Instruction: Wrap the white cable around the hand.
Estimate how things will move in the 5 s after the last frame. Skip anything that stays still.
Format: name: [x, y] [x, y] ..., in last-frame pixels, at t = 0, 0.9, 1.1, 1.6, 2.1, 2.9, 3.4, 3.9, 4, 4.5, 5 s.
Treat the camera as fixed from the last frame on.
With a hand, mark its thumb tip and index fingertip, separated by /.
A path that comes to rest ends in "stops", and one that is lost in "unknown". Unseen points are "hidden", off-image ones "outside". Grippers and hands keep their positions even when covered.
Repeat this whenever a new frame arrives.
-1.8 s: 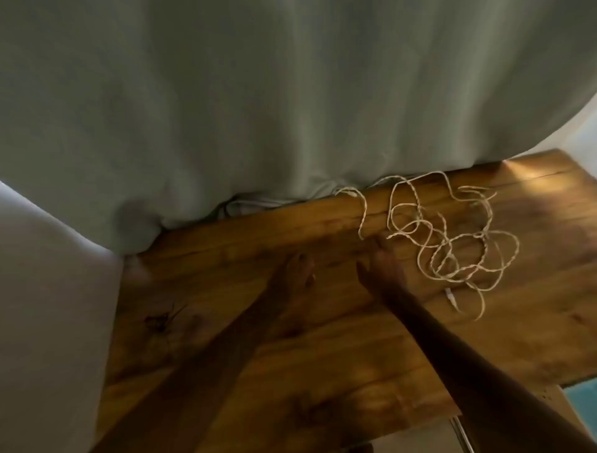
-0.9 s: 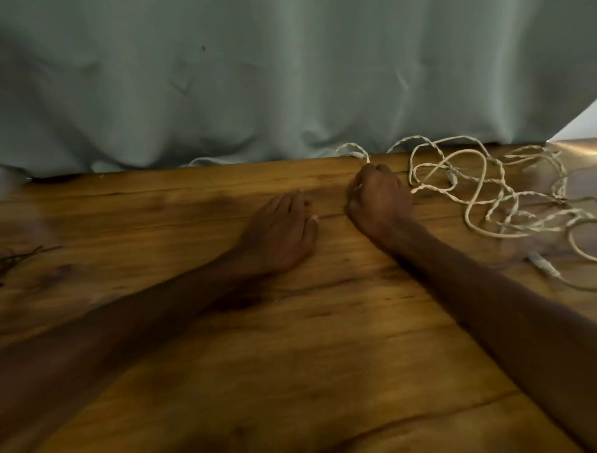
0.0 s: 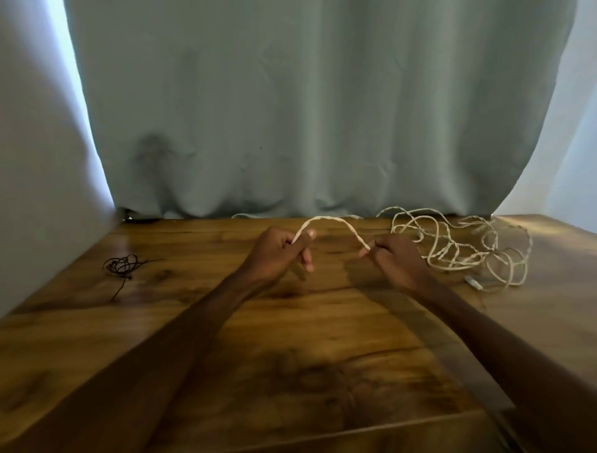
white twisted cable: [331, 219] [360, 210] [316, 215] [333, 217] [334, 216] [339, 240] [345, 263] [355, 246] [355, 245] [323, 225] [309, 219]
left hand: [316, 230]/[310, 260] [339, 219]/[342, 208] [360, 232]/[364, 208] [338, 210]/[315, 232] [327, 209]/[316, 225] [301, 201]/[311, 218] [322, 208]/[327, 227] [354, 241]/[357, 253] [354, 234]/[356, 255] [315, 215]/[311, 220] [280, 209]/[284, 219]
right hand: [372, 251]/[357, 256] [365, 237]/[365, 247] [358, 252]/[358, 255] [404, 235]/[403, 238] [369, 239]/[366, 240] [394, 246]/[400, 251] [387, 231]/[394, 238] [374, 277]/[374, 271] [371, 271]/[374, 269] [418, 247]/[418, 244] [393, 248]/[397, 250]

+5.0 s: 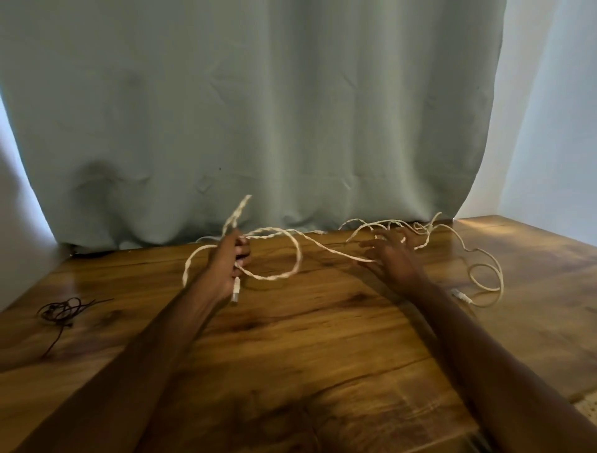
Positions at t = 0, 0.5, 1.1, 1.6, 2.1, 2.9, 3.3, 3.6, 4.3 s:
white twisted cable: [275, 238] [318, 264] [314, 267] [300, 262] [286, 268] [255, 267] [269, 269] [269, 268] [289, 273]
left hand: [241, 232]/[244, 243] [321, 259]/[322, 264] [313, 269]/[312, 276] [300, 255]/[289, 256] [282, 251]/[270, 251] [247, 247]/[258, 252] [250, 243]/[242, 283] [252, 271]/[243, 281] [266, 221]/[271, 230]
right hand: [359, 263]/[364, 264] [329, 278]/[329, 266] [335, 282]/[333, 271] [349, 264]/[340, 246] [342, 241]/[334, 233] [286, 238]/[279, 251] [302, 246]/[289, 233] [283, 230]/[276, 204] [264, 233]/[257, 249]

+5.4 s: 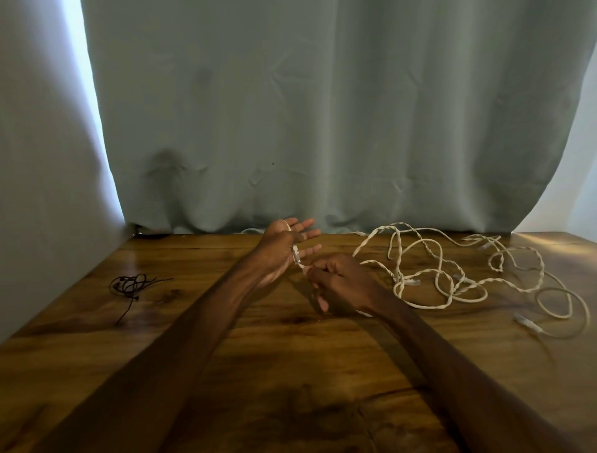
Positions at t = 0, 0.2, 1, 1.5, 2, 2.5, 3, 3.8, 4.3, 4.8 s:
white twisted cable: [368, 271] [373, 271] [423, 292] [410, 280] [405, 278] [364, 279] [353, 279] [394, 274] [315, 277] [308, 276]
left hand: [303, 241]/[294, 222] [301, 239]/[293, 220] [299, 250]/[304, 235] [328, 233]/[331, 267] [340, 242]/[351, 245] [300, 238]/[308, 233] [306, 252]/[307, 238] [329, 237]/[322, 251] [306, 236]/[308, 232] [282, 239]/[289, 229]
right hand: [305, 267]/[316, 292] [306, 272]/[315, 291] [318, 265]/[315, 274] [328, 243]/[324, 244] [334, 250]/[330, 270] [302, 281]/[299, 297] [319, 274]/[309, 284] [331, 259]/[326, 268] [300, 288]/[304, 299] [310, 278]/[316, 286]

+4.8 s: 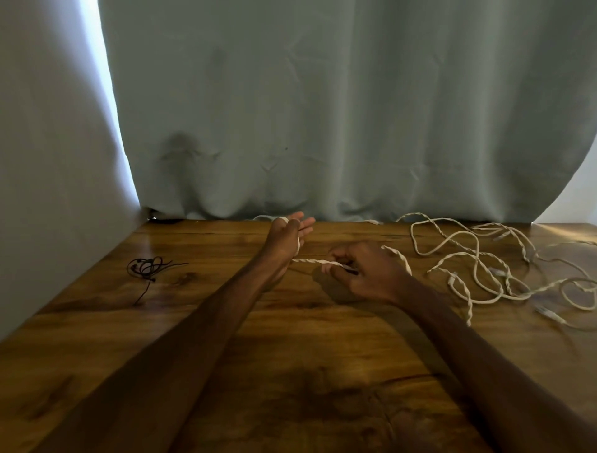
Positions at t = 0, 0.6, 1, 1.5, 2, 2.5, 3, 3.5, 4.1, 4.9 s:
white twisted cable: [322, 262] [345, 243] [343, 244] [324, 247] [317, 260] [326, 244] [352, 253] [323, 242] [316, 249] [308, 235]
left hand: [296, 225]/[303, 215] [332, 224]/[348, 248] [357, 227]/[342, 244] [334, 225]/[345, 218] [304, 223]/[310, 221] [323, 235]/[331, 247] [357, 230]/[337, 253] [316, 214]/[313, 211] [288, 211]/[311, 209] [304, 204]/[303, 201]
right hand: [325, 264]/[331, 271] [341, 235]/[338, 235] [356, 230]/[354, 242] [324, 270]/[324, 277] [321, 266]/[339, 280] [339, 237]/[337, 250] [358, 229]/[367, 253] [334, 259]/[338, 277] [325, 282]/[315, 276] [327, 266]/[325, 268]

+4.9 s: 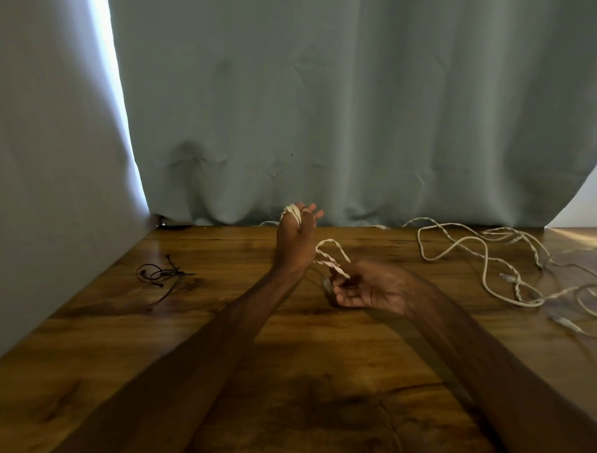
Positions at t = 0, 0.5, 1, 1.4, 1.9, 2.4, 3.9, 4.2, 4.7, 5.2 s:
white twisted cable: [312, 241] [313, 248] [329, 257] [354, 262] [349, 261] [312, 253] [352, 249] [357, 255] [367, 259] [364, 266]
left hand: [309, 210]/[308, 207] [294, 216]/[300, 212] [326, 228]/[332, 247] [359, 222]/[370, 268] [364, 235]/[380, 235] [307, 223]/[320, 225] [361, 247]/[366, 269] [365, 242]/[368, 257] [375, 228]/[358, 247] [371, 224]/[359, 238]
right hand: [331, 272]/[329, 274] [340, 243]/[328, 242] [336, 254]/[327, 261] [365, 227]/[359, 236] [358, 258]/[346, 261] [315, 280]/[314, 287] [375, 224]/[364, 229] [370, 234]/[362, 247] [372, 228]/[359, 236] [366, 232]/[354, 245]

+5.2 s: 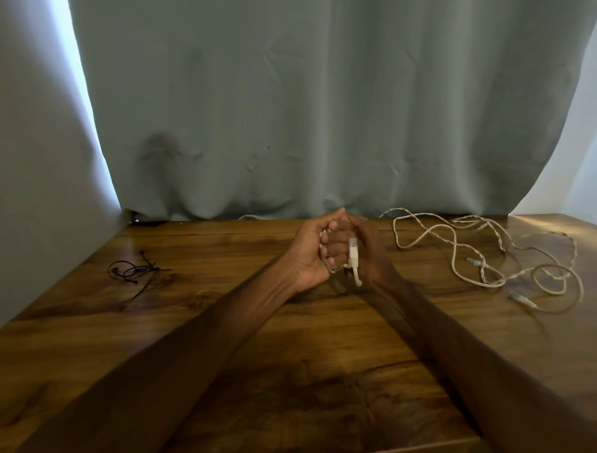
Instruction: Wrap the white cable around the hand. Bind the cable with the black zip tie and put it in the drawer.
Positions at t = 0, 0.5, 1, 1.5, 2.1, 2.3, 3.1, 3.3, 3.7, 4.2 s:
white twisted cable: [340, 254] [293, 237] [268, 223] [312, 235] [323, 242] [328, 243] [333, 249] [331, 252] [337, 254] [325, 252]
left hand: [346, 213]/[335, 226] [301, 210]/[302, 206] [276, 208]/[280, 209] [325, 219]/[334, 246] [330, 207]/[325, 248] [340, 212]/[340, 251] [342, 226]/[336, 249] [340, 231]/[334, 252] [325, 229]/[338, 249] [310, 231]/[322, 245]
right hand: [342, 221]/[331, 234] [304, 263]/[297, 270] [295, 254]/[286, 268] [326, 219]/[323, 225] [335, 217]/[319, 240] [347, 214]/[332, 240] [351, 220]/[340, 245] [344, 224]/[339, 246] [350, 223]/[342, 249] [339, 223]/[335, 244]

